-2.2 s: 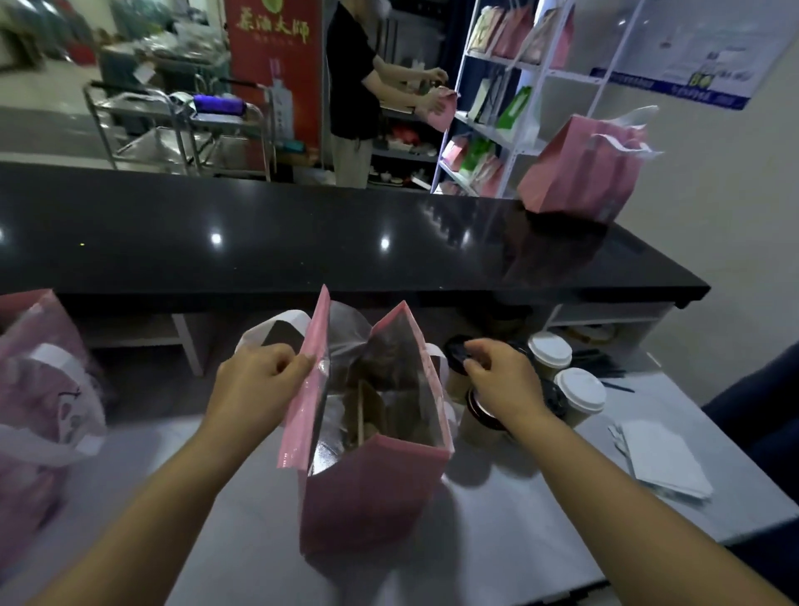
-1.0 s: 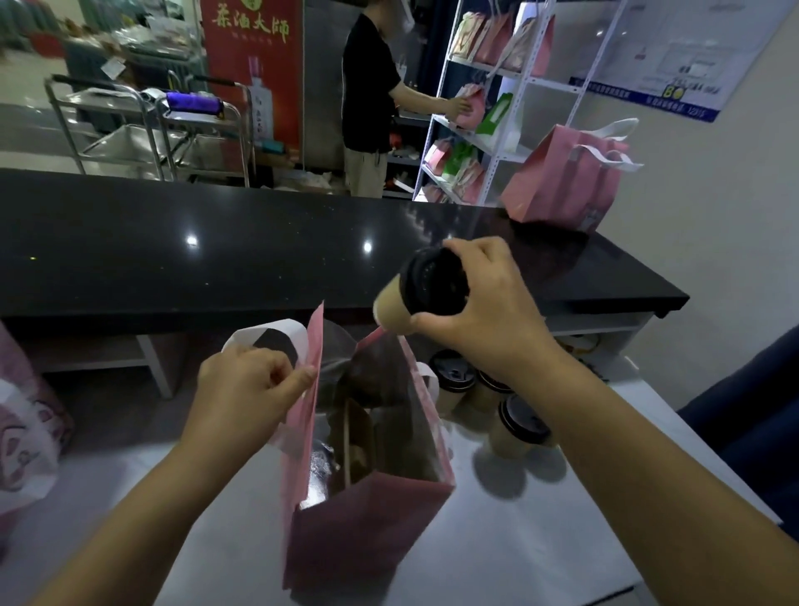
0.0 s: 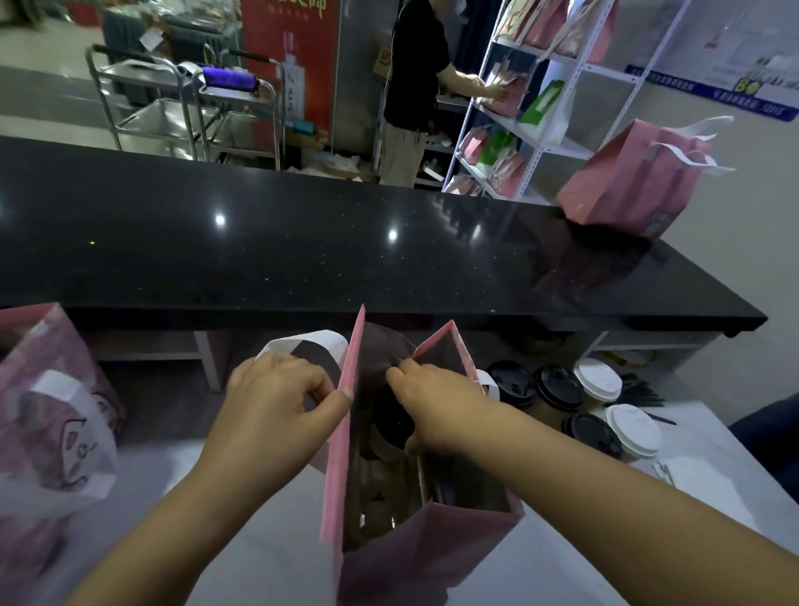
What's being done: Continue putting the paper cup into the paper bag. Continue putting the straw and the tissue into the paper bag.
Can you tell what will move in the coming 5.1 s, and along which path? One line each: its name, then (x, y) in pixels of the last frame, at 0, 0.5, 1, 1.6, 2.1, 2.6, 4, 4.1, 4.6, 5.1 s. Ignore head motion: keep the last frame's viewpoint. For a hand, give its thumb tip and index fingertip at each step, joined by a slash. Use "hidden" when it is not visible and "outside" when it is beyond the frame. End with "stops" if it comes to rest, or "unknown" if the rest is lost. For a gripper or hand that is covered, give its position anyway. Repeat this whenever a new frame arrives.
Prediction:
pink bag with white handles: (418, 500) (397, 490) (410, 489) (460, 486) (468, 503) (468, 520) (461, 511) (462, 509) (512, 515) (249, 461)
paper cup with black lid: (392, 427) (381, 432) (381, 438) (419, 431) (419, 431) (419, 431) (419, 431) (419, 431) hidden hidden
paper cup with black lid: (509, 385) (509, 385) (509, 385) (509, 385) (507, 405) (509, 349) (398, 495) (401, 476) hidden hidden
left hand: (346, 387)/(335, 417) (333, 391)/(317, 419) (343, 381)/(328, 415) (403, 370)/(392, 409) (410, 390)/(416, 395) (458, 537)/(405, 396) (457, 561)/(394, 391) (459, 532)/(405, 381) (549, 430)/(512, 373) (656, 415)/(641, 388)
right hand: (405, 446)/(388, 383) (400, 449)/(372, 393) (398, 437)/(363, 398) (512, 356)/(493, 346) (525, 424)/(499, 371) (530, 387)/(516, 307) (415, 505)/(376, 448) (422, 492)/(384, 437) (541, 393)/(529, 384) (664, 386)/(653, 384)

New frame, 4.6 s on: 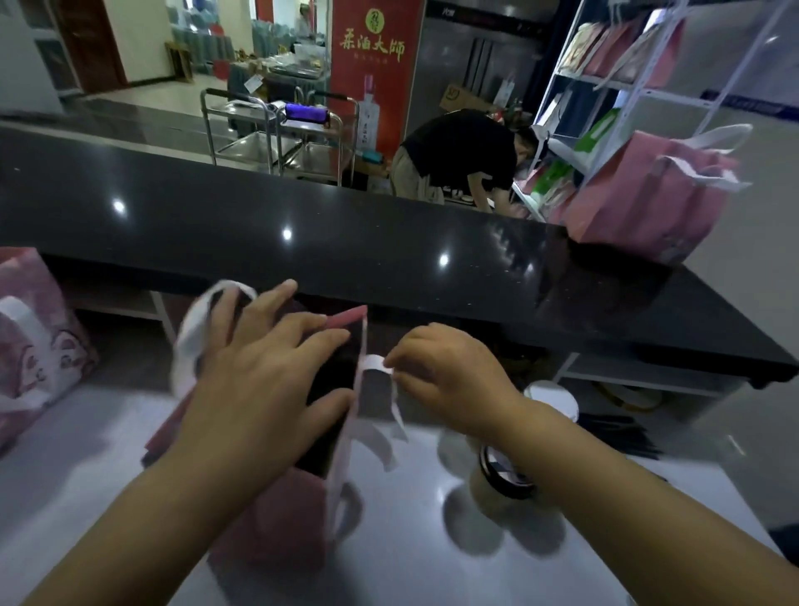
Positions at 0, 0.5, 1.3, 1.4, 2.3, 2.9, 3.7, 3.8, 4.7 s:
pink bag with white handles: (281, 469) (225, 437) (225, 437) (225, 437) (225, 437) (298, 446) (328, 454) (326, 453) (236, 414)
black wrapped straws: hidden hidden (609, 467) (611, 469) (563, 383) (248, 383) (256, 395) (286, 394) hidden
left hand: (352, 397)/(341, 339) (571, 438)/(563, 407) (601, 417)/(588, 390) (601, 416)/(588, 390) (537, 372)/(551, 365) (228, 449)/(224, 416) (241, 432)/(237, 382) (269, 414)/(266, 374) (675, 502)/(671, 484)
right hand: (394, 374)/(386, 364) (636, 425)/(625, 422) (629, 468)/(625, 464) (630, 471)/(630, 468) (549, 401)/(539, 390) (289, 361)/(272, 360) (297, 352)/(277, 348) (331, 347)/(312, 343) (699, 549)/(681, 539)

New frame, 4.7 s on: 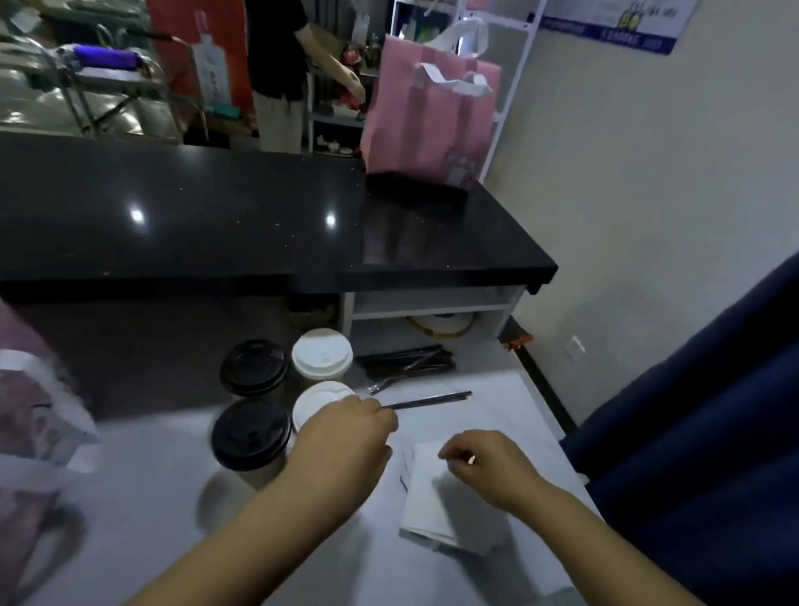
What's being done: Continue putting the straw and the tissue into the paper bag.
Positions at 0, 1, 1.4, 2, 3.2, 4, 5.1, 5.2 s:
pink bag with white handles: (31, 444) (31, 444) (31, 444) (31, 444) outside outside outside outside
white tissue: (447, 502) (439, 468) (439, 445) (214, 347) outside hidden hidden hidden
left hand: (388, 433)/(395, 413) (440, 462)/(445, 462) (431, 426)/(436, 427) (80, 380)/(26, 326) outside outside outside outside
right hand: (450, 464)/(438, 458) (446, 507)/(449, 472) (448, 432)/(448, 435) (180, 332)/(175, 331) outside outside outside outside

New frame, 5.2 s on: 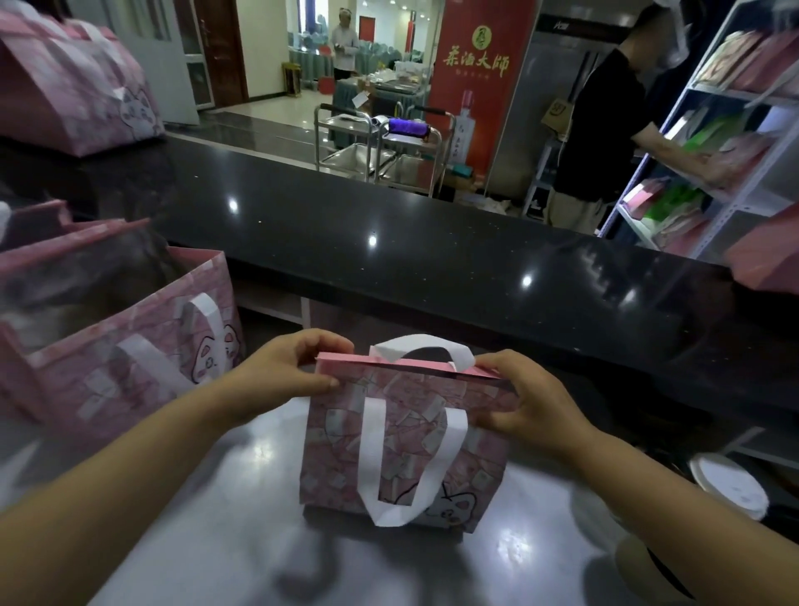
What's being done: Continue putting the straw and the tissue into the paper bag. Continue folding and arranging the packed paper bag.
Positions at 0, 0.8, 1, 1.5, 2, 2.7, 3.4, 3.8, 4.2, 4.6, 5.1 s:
pink bag with white handles: (406, 437) (398, 430) (397, 431) (394, 427) (394, 431) (396, 437) (391, 439) (383, 434) (365, 447) (363, 481) (365, 488)
left hand: (339, 381)/(351, 350) (331, 365)/(340, 362) (332, 366)/(342, 359) (339, 374)/(335, 361) (353, 355)/(356, 351) (418, 368)/(415, 354) (383, 390)/(369, 380) (379, 373)/(364, 367) (371, 369)/(350, 381) (310, 424)/(323, 442) (299, 554)/(282, 487)
right hand: (464, 415)/(463, 362) (462, 400)/(467, 360) (467, 395)/(465, 360) (475, 397)/(467, 371) (474, 386)/(472, 380) (414, 376)/(411, 357) (447, 383)/(438, 377) (465, 385)/(463, 378) (468, 375)/(461, 339) (451, 432)/(441, 414) (398, 556)/(413, 498)

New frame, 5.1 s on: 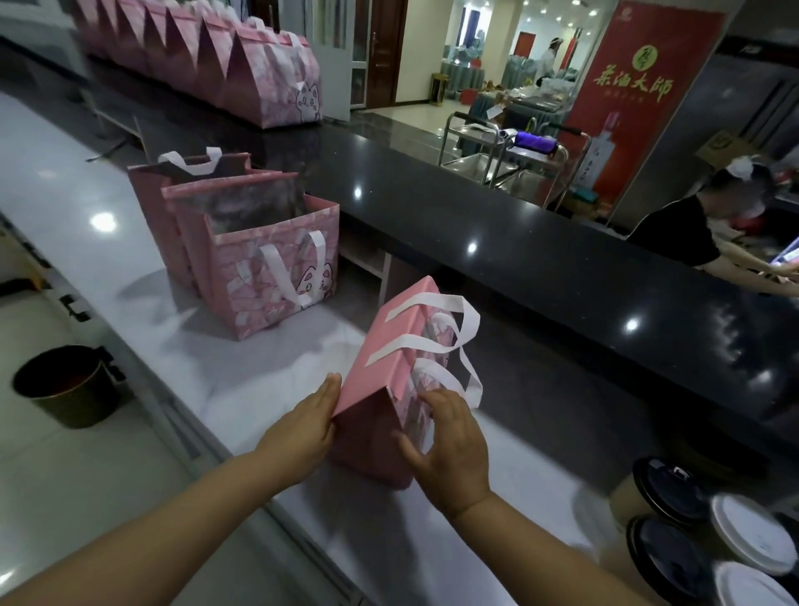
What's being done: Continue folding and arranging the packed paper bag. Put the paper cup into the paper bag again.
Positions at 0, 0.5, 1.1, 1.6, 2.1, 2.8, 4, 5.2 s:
pink bag with white handles: (390, 387) (350, 407) (102, 393) outside outside (159, 74) (277, 86) (281, 88)
pink bag with white handles: (162, 219) (162, 219) (162, 219) (162, 219) (162, 219) (162, 219) (162, 219) (175, 205)
left hand: (333, 415)/(334, 370) (317, 441)/(300, 394) (53, 397)/(63, 345) outside outside (140, 81)/(152, 83) (250, 105)/(253, 81) (174, 128)/(184, 138)
right hand: (398, 435)/(421, 399) (388, 415)/(392, 383) (124, 353)/(138, 317) outside outside (170, 46)/(177, 29) (285, 91)/(293, 81) (186, 148)/(198, 162)

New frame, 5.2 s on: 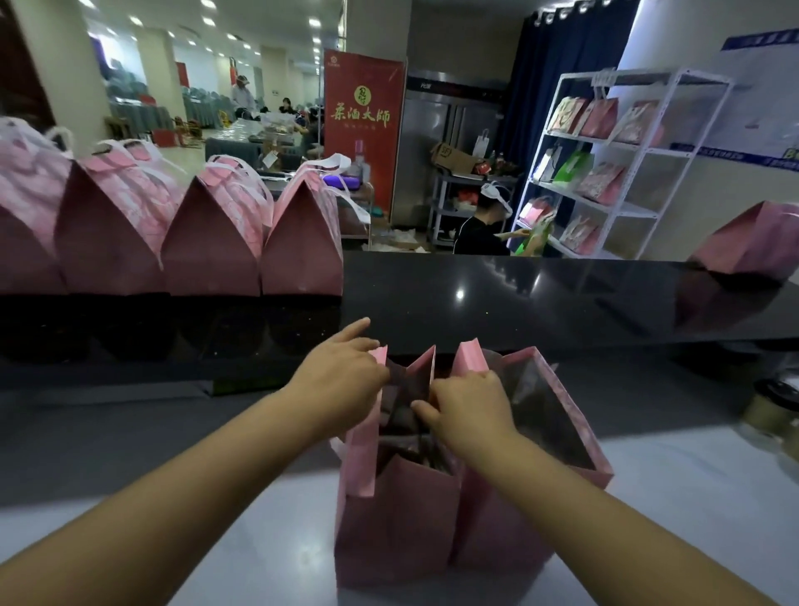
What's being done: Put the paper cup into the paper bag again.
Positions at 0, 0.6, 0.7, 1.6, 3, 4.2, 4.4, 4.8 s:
pink bag with white handles: (397, 481) (358, 548) (331, 581) outside (783, 465) (787, 424) (790, 419) (782, 424)
paper cup with black lid: hidden outside outside outside outside outside (792, 405) (769, 333)
left hand: (381, 380)/(378, 382) (311, 436)/(296, 469) (293, 462)/(273, 502) outside (779, 386)/(767, 408) (792, 370)/(794, 378) (788, 368)/(795, 374) (770, 371)/(778, 378)
right hand: (413, 395)/(433, 401) (402, 473)/(419, 478) (393, 497)/(410, 508) outside outside outside outside outside

